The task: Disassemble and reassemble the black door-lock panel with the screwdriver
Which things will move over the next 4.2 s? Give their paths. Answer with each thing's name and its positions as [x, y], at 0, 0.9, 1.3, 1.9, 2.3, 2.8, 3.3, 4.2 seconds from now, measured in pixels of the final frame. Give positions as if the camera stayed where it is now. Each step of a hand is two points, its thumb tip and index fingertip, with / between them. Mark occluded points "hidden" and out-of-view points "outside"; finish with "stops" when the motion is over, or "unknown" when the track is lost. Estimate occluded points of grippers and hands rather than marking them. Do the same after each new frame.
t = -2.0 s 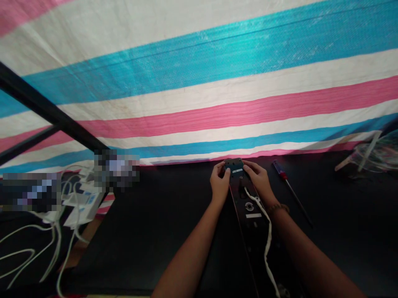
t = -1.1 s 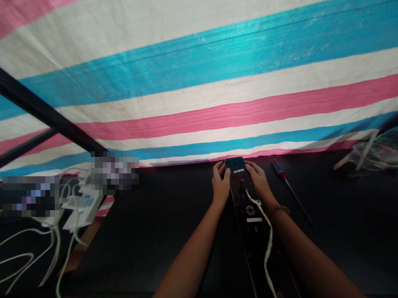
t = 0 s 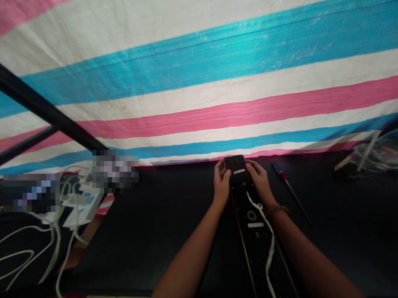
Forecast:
black door-lock panel body: [256, 232] [254, 228] [256, 231] [258, 236] [254, 229] [253, 224] stops
black lock cover plate: [256, 231] [254, 227] [256, 230] [258, 235] [255, 228] [253, 222] [250, 220] [252, 223]
white wrapped cable: [272, 235] [269, 228] [272, 234] [275, 243] [270, 230] [265, 225] [262, 224] [264, 235]
right hand: [247, 165]/[243, 163] [245, 165]/[242, 165] [246, 164]/[241, 170] [249, 166]/[242, 173] [245, 166]/[243, 161] [243, 167]/[240, 164] [244, 166]/[242, 165] [285, 185]/[291, 185]

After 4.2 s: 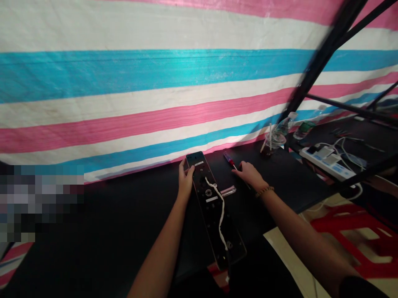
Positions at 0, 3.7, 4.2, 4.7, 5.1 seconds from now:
screwdriver with purple and red handle: [236, 170] [193, 165] [208, 158] [235, 144] [215, 130]
right hand: [233, 169]/[237, 169] [190, 172]/[190, 176] [204, 167]/[199, 165] [228, 150]/[226, 149] [212, 132]/[212, 133]

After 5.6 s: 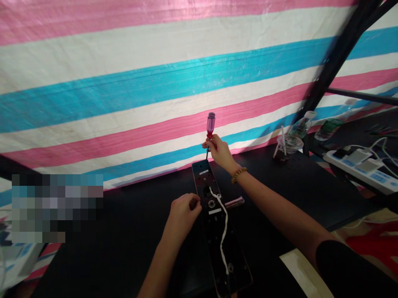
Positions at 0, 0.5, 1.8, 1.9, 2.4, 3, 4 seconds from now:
black lock cover plate: [218, 219] [218, 219] [218, 223] stops
left hand: [198, 205]/[201, 205] [184, 214]/[186, 215] [208, 222]/[199, 206] [208, 224]/[199, 207] [208, 226]/[200, 209] [209, 231]/[201, 212] [209, 230]/[201, 211]
right hand: [207, 142]/[206, 142] [205, 148]/[203, 150] [206, 148]/[205, 150] [203, 144]/[204, 146] [202, 141]/[201, 147] [199, 143]/[203, 148] [207, 143]/[201, 141]

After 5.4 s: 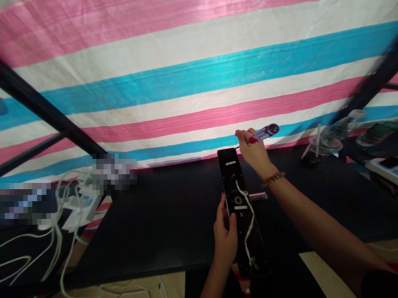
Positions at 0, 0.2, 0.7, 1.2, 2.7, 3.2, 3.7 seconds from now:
screwdriver with purple and red handle: [252, 140] [254, 139] [288, 144] [303, 228] [316, 208] [312, 209] [275, 196]
left hand: [232, 213]/[224, 196] [232, 213]/[223, 195] [232, 215]/[224, 199] [248, 260]/[248, 247] [171, 202]/[173, 202] [116, 175]/[110, 167] [231, 200]/[222, 185]
right hand: [235, 132]/[233, 141] [239, 130]/[240, 146] [259, 130]/[251, 148] [269, 216]/[271, 241] [294, 186]/[284, 194] [289, 186]/[282, 194] [270, 185]/[266, 185]

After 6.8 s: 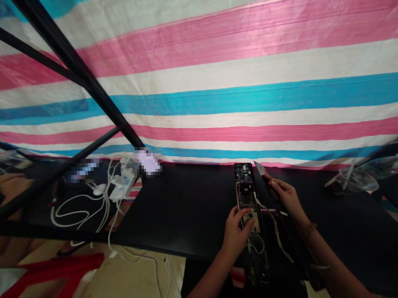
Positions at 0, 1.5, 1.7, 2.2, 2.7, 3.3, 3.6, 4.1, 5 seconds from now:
small square metal plate: [251, 221] [219, 217] [220, 218] stops
white wrapped cable: [274, 219] [278, 223] [278, 223] [278, 223] [278, 223] [278, 229] [271, 226] [276, 237] [280, 238]
left hand: [251, 221]/[252, 211] [219, 213]/[220, 208] [220, 216]/[221, 210] [228, 206]/[228, 202] [239, 181]/[240, 182] [239, 183]/[241, 183] [236, 185]/[238, 185] [240, 202]/[239, 194] [241, 202]/[241, 205]
right hand: [270, 182]/[265, 180] [283, 189]/[282, 180] [291, 199]/[288, 191] [250, 216]/[247, 209] [267, 195]/[264, 191] [252, 185]/[249, 179] [252, 186]/[247, 184] stops

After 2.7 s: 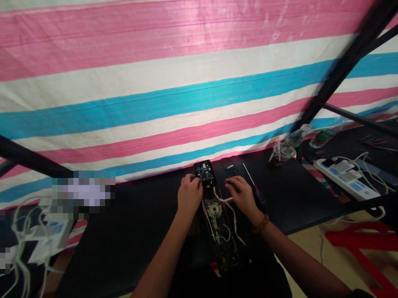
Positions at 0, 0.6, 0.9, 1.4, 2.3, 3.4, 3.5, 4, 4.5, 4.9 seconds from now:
white wrapped cable: [234, 215] [236, 217] [232, 215] [236, 224] [241, 224] [236, 207] [239, 204] [239, 201] stops
left hand: [200, 183]/[202, 183] [201, 185]/[203, 184] [196, 189]/[199, 188] [204, 203]/[202, 196] [205, 202]/[207, 205] [207, 207]/[199, 197] [208, 210]/[202, 199] [194, 191]/[198, 192] [200, 188]/[206, 183] [204, 190]/[208, 184]
right hand: [226, 187]/[223, 185] [212, 183]/[209, 178] [214, 183]/[209, 183] [213, 182]/[208, 182] [214, 183]/[209, 182] [221, 169]/[217, 168] [225, 168]/[222, 166] [216, 183]/[214, 176] [217, 203]/[218, 188] [223, 211]/[222, 198]

